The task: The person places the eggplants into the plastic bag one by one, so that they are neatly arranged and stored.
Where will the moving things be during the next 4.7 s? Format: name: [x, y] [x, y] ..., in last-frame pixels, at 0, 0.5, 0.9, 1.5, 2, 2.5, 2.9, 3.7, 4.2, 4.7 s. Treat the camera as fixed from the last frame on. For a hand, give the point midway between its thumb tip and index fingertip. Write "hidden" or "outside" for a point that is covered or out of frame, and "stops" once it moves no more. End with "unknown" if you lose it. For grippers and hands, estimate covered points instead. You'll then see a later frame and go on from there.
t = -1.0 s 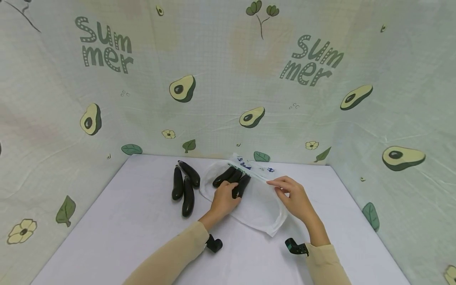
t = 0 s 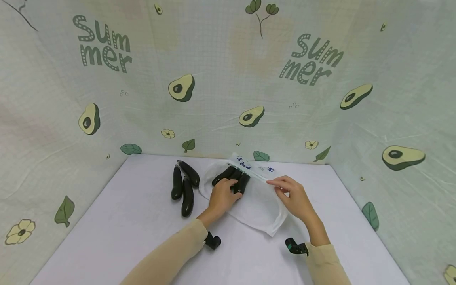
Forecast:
dark purple eggplant: [177, 183] [177, 183] [177, 183] [177, 183] [179, 180] [179, 180] [178, 179] [173, 180] [175, 177] [187, 179]
left hand: [240, 190] [224, 183] [201, 179] [180, 185] [179, 185] [177, 187] [173, 189] [163, 192] [165, 190] [176, 191]

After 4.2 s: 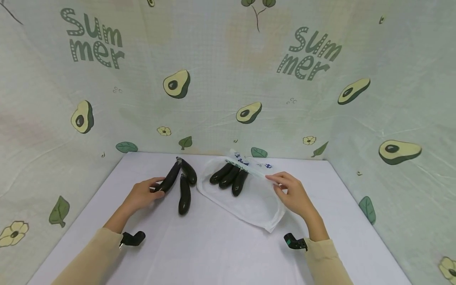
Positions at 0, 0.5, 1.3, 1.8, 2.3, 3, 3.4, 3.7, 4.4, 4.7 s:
dark purple eggplant: [171, 177] [182, 179] [202, 194] [223, 199] [238, 200] [246, 193] [247, 191] [248, 189] stops
left hand: [162, 188] [173, 190] [193, 203] [214, 208] [231, 209] [241, 201] [243, 199] [245, 197] stops

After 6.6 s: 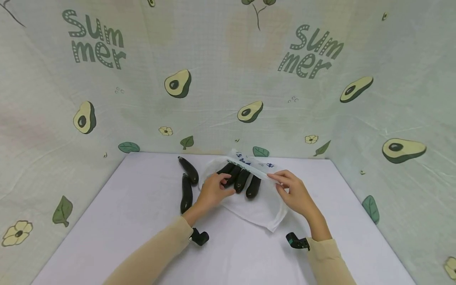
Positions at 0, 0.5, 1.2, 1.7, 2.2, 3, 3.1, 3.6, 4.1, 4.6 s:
dark purple eggplant: [187, 194] [187, 194] [187, 194] [186, 194] [187, 195] [183, 196] [183, 196] [179, 198] stops
left hand: [234, 186] [215, 181] [197, 183] [192, 188] [191, 192] [183, 197] [182, 198] [176, 202] [172, 205] [174, 205]

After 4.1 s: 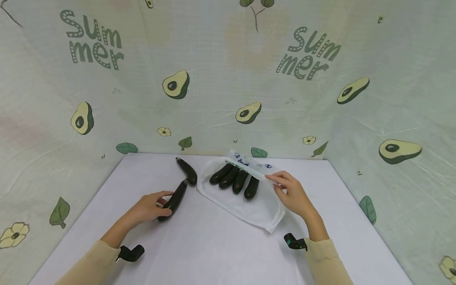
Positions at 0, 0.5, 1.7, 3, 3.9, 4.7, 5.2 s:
dark purple eggplant: [175, 200] [178, 200] [223, 202] [256, 199] [258, 195] [259, 193] [260, 192]
left hand: [170, 206] [172, 206] [219, 207] [254, 204] [258, 201] [259, 203] [261, 199]

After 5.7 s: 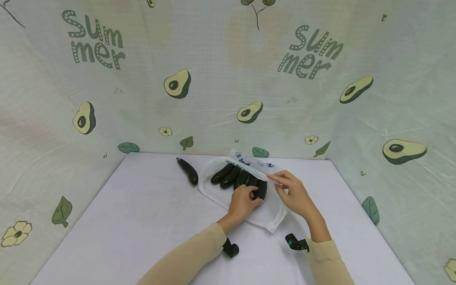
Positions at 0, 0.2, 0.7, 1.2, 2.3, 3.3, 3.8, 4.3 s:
left hand: [262, 197] [262, 197] [257, 197] [236, 184] [195, 171] [192, 171] [189, 173] [190, 175]

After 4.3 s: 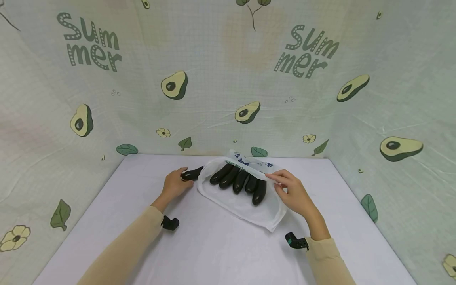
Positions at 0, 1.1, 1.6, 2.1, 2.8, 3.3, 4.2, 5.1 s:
dark purple eggplant: [194, 173] [194, 173] [191, 173] [182, 171] [180, 176] [191, 184] [217, 189] [243, 191]
left hand: [188, 176] [188, 176] [182, 178] [172, 177] [167, 184] [176, 192] [207, 196] [234, 198]

